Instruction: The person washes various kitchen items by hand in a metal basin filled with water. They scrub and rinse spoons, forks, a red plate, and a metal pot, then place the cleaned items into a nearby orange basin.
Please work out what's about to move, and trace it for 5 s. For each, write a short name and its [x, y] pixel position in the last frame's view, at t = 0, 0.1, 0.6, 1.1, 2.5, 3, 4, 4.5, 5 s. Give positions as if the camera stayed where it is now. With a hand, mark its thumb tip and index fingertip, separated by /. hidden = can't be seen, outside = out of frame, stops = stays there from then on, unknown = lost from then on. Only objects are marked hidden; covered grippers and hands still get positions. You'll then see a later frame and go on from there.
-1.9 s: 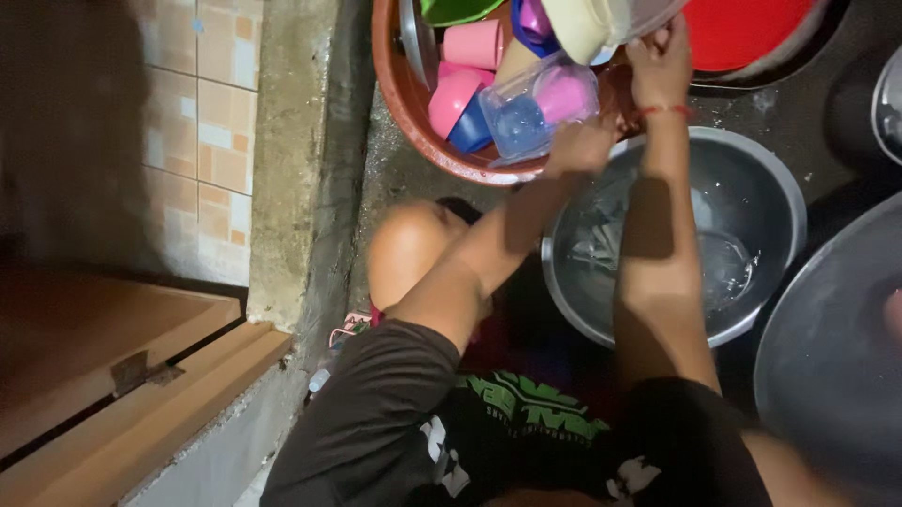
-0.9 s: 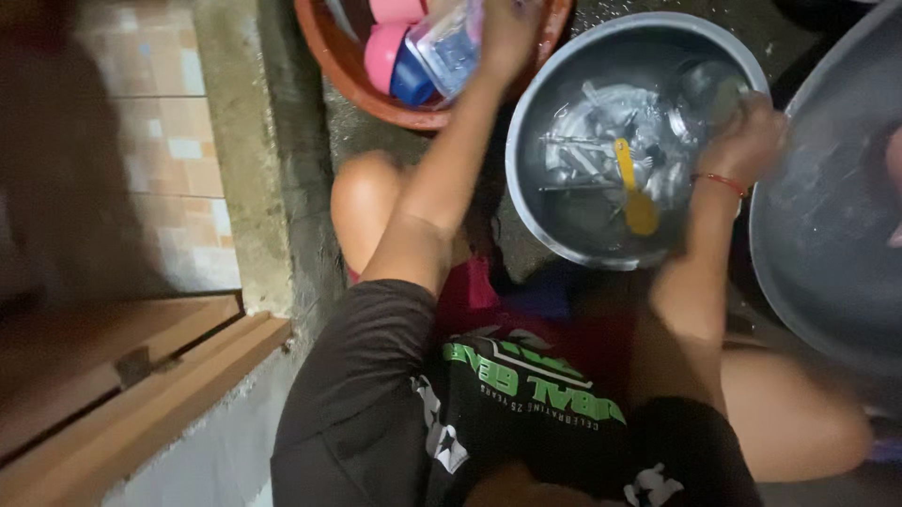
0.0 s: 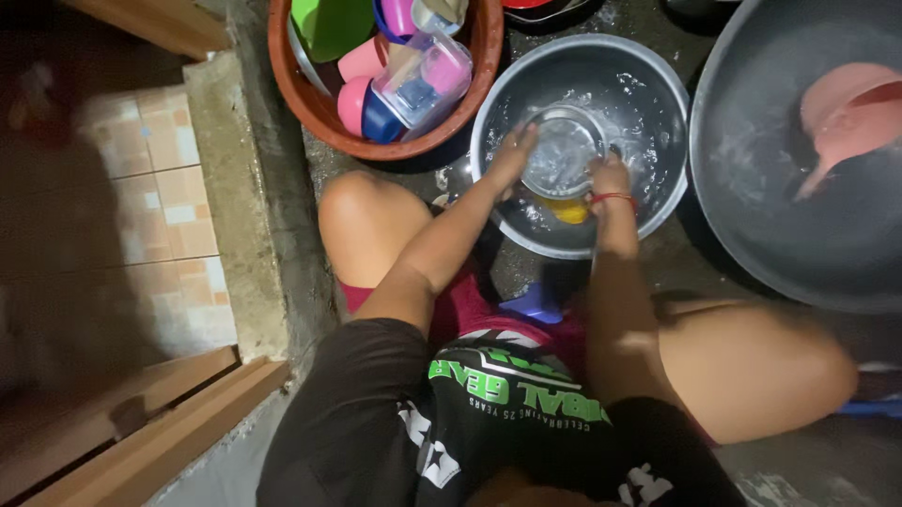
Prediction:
small steel bowl: [562, 152] [564, 149] [566, 131] [569, 136] hidden hidden [365, 67] stops
yellow spoon with bunch of metal utensils: [567, 210] [567, 210] [567, 210] [567, 210] [546, 193] [569, 142] [554, 127] [592, 154] [554, 119]
left hand: [521, 123]/[528, 128] [520, 121]/[526, 123] [520, 109]/[524, 107] [533, 110]/[540, 102] [515, 117]/[520, 102] [547, 156]/[549, 151] [537, 147]/[538, 134] [576, 170]/[580, 147] [558, 132]/[563, 128]
right hand: [592, 160]/[598, 154] [589, 158]/[604, 144] [528, 158]/[528, 128] [547, 146]/[554, 108] [558, 216]/[567, 210] [587, 140]/[585, 138] [593, 181]/[586, 177] [614, 158]/[610, 157] [580, 157]/[579, 144]

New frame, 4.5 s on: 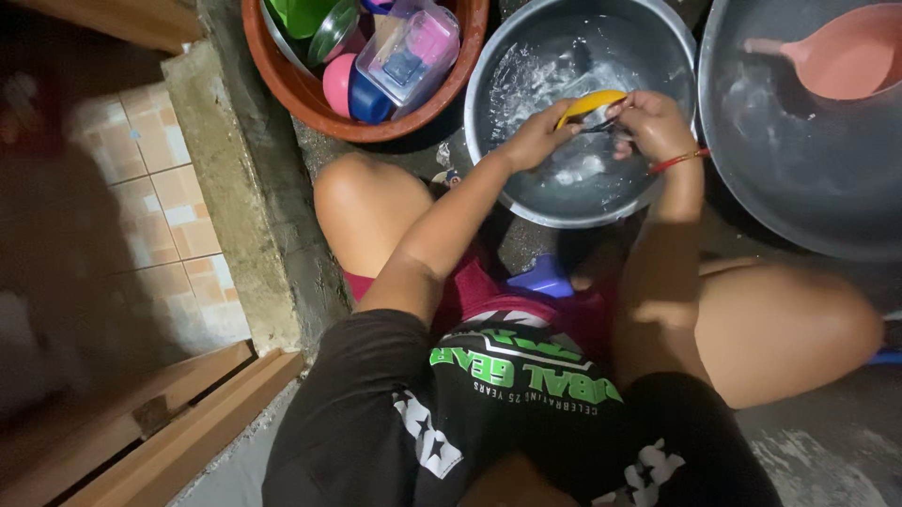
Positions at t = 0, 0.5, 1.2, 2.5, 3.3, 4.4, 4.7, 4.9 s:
yellow spoon with bunch of metal utensils: [589, 110] [545, 74] [512, 67] [568, 120] [519, 103] [541, 80] [520, 80] [523, 78]
left hand: [577, 130]/[581, 104] [556, 90]/[560, 85] [528, 64]/[537, 48] [573, 147]/[567, 123] [535, 133]/[524, 123] [563, 106]/[552, 97] [542, 91]/[542, 100] [549, 97]/[553, 94]
right hand: [617, 113]/[612, 112] [580, 115]/[579, 101] [570, 122]/[564, 110] [611, 72]/[603, 64] [577, 200]/[589, 189] [631, 35]/[624, 23] [603, 91]/[612, 67] [586, 114]/[598, 79]

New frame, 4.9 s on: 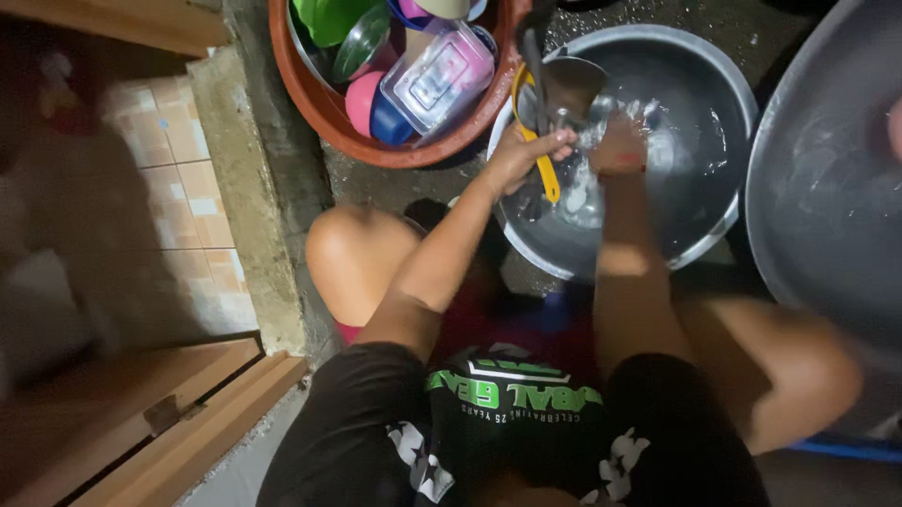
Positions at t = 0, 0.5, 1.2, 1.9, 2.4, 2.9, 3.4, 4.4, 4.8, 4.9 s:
yellow spoon with bunch of metal utensils: [536, 113] [544, 106] [574, 140] [536, 120] [516, 101] [535, 106] [501, 109] [377, 84] [338, 76] [338, 76]
bunch of metal forks: hidden [620, 116] [691, 54] [718, 110] [609, 133] [669, 112] hidden hidden hidden hidden
bunch of dark and silver spoons: hidden hidden hidden hidden hidden hidden hidden [581, 174] [593, 154] [603, 159]
left hand: [561, 135]/[565, 131] [569, 132]/[565, 106] [582, 165]/[585, 122] [585, 127]/[591, 114] [557, 82]/[571, 82] [576, 98]/[588, 101] [552, 117]/[565, 112] unknown
right hand: [600, 145]/[618, 110] [603, 132]/[609, 135] [665, 77]/[673, 71] [761, 88]/[746, 82] [614, 111]/[607, 109] [644, 106]/[641, 98] [546, 151]/[521, 127] [601, 183]/[599, 162] [590, 180]/[590, 168] [603, 183]/[607, 172]

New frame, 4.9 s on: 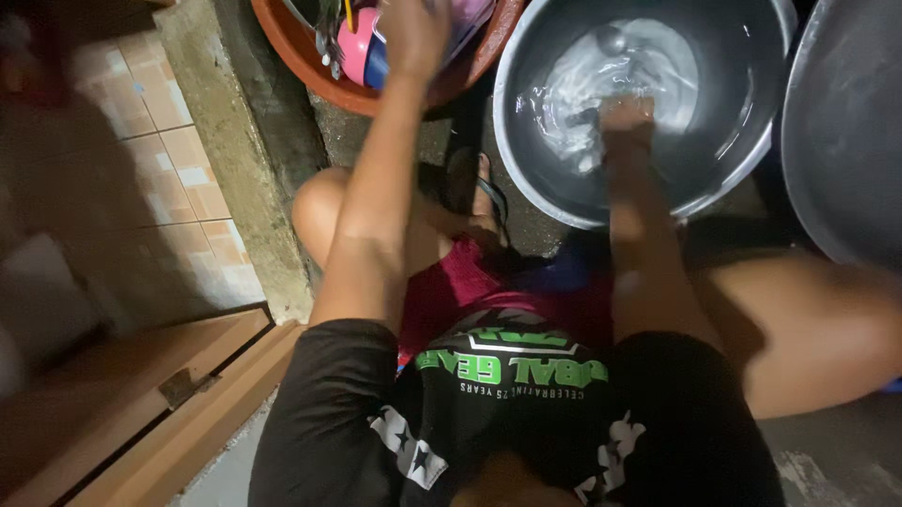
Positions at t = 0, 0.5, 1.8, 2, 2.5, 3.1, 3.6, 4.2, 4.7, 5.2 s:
bunch of dark and silver spoons: [609, 96] [555, 130] [569, 78] [562, 99] [614, 87] [615, 56] [601, 13] outside outside outside
left hand: outside [526, 63]/[522, 56] [560, 55]/[564, 60] [545, 68]/[543, 72] [545, 81]/[545, 86] [552, 78]/[549, 72] [563, 46]/[567, 27] [494, 29]/[499, 27] [487, 34]/[491, 28] [430, 28]/[419, 24]
right hand: [608, 123]/[612, 110] [555, 154]/[571, 134] [547, 109]/[553, 86] [551, 123]/[559, 104] [619, 108]/[630, 103] [596, 90]/[612, 72] [570, 39]/[587, 17] [494, 4]/outside outside outside

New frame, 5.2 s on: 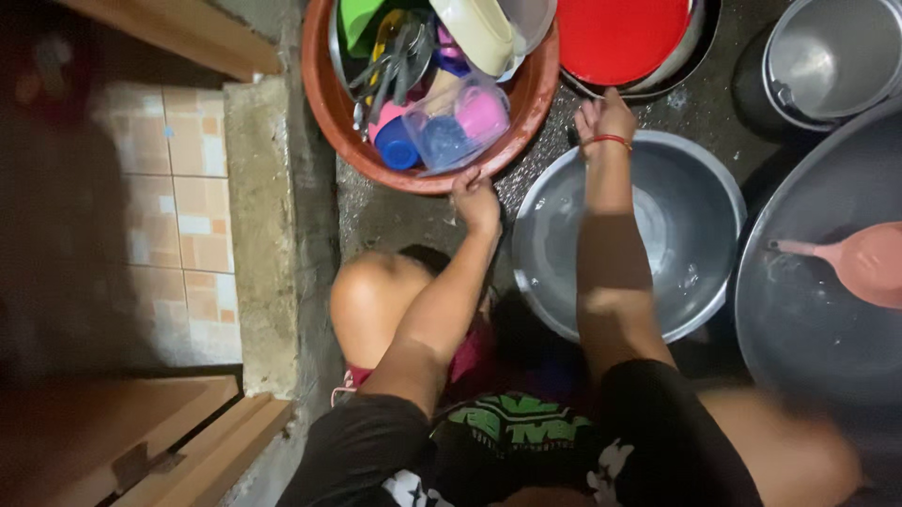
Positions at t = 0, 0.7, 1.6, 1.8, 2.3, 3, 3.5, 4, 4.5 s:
frying pan with black handle: [637, 37] [632, 39] [714, 36] [669, 94] [583, 210] [591, 234] [599, 238] [573, 228] [569, 238]
red plate: [623, 28] [624, 27] [734, 10] [686, 80] [623, 244] [675, 276] [723, 292] stops
white plate: [679, 7] outside hidden hidden [559, 219] [590, 236] [590, 226] [590, 217] [591, 209]
red plate: hidden hidden [691, 90] [639, 167] [555, 257] [568, 266] hidden hidden hidden
left hand: [485, 174]/[475, 168] [533, 181]/[529, 178] [542, 138]/[533, 127] [532, 122]/[509, 106] [494, 152]/[500, 172] [551, 163]/[551, 182] [663, 222]/[651, 201] [626, 205]/[638, 169] [624, 231]/[617, 214]
right hand: [607, 89]/[601, 93] [639, 91]/[632, 92] [688, 128]/[684, 125] [659, 192]/[651, 185] [599, 271]/[593, 264] [583, 284]/[578, 277] [573, 290]/[566, 293] [575, 258]/[578, 285] [580, 255]/[574, 256]

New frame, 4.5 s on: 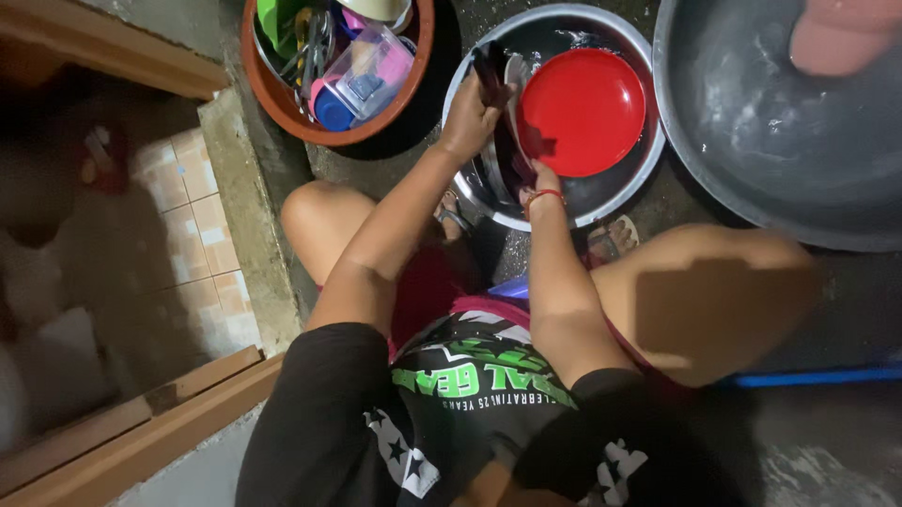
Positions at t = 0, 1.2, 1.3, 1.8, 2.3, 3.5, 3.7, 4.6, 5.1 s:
frying pan with black handle: [502, 138] [532, 106] [536, 104] [534, 103] [543, 101] [574, 109] [557, 105] outside outside
white plate: [519, 106] hidden hidden hidden [553, 174] stops
left hand: [509, 91]/[498, 79] [457, 63]/[461, 75] [456, 68]/[462, 79] [466, 75]/[470, 89] [466, 84]/[474, 95] [465, 94]/[484, 106] [445, 90]/[461, 107] outside outside
right hand: [533, 158]/[530, 162] [572, 146]/[611, 119] [570, 153]/[612, 123] [582, 160]/[618, 128] [587, 146]/[633, 122] [512, 120]/[519, 90] [511, 160]/[515, 128] outside outside

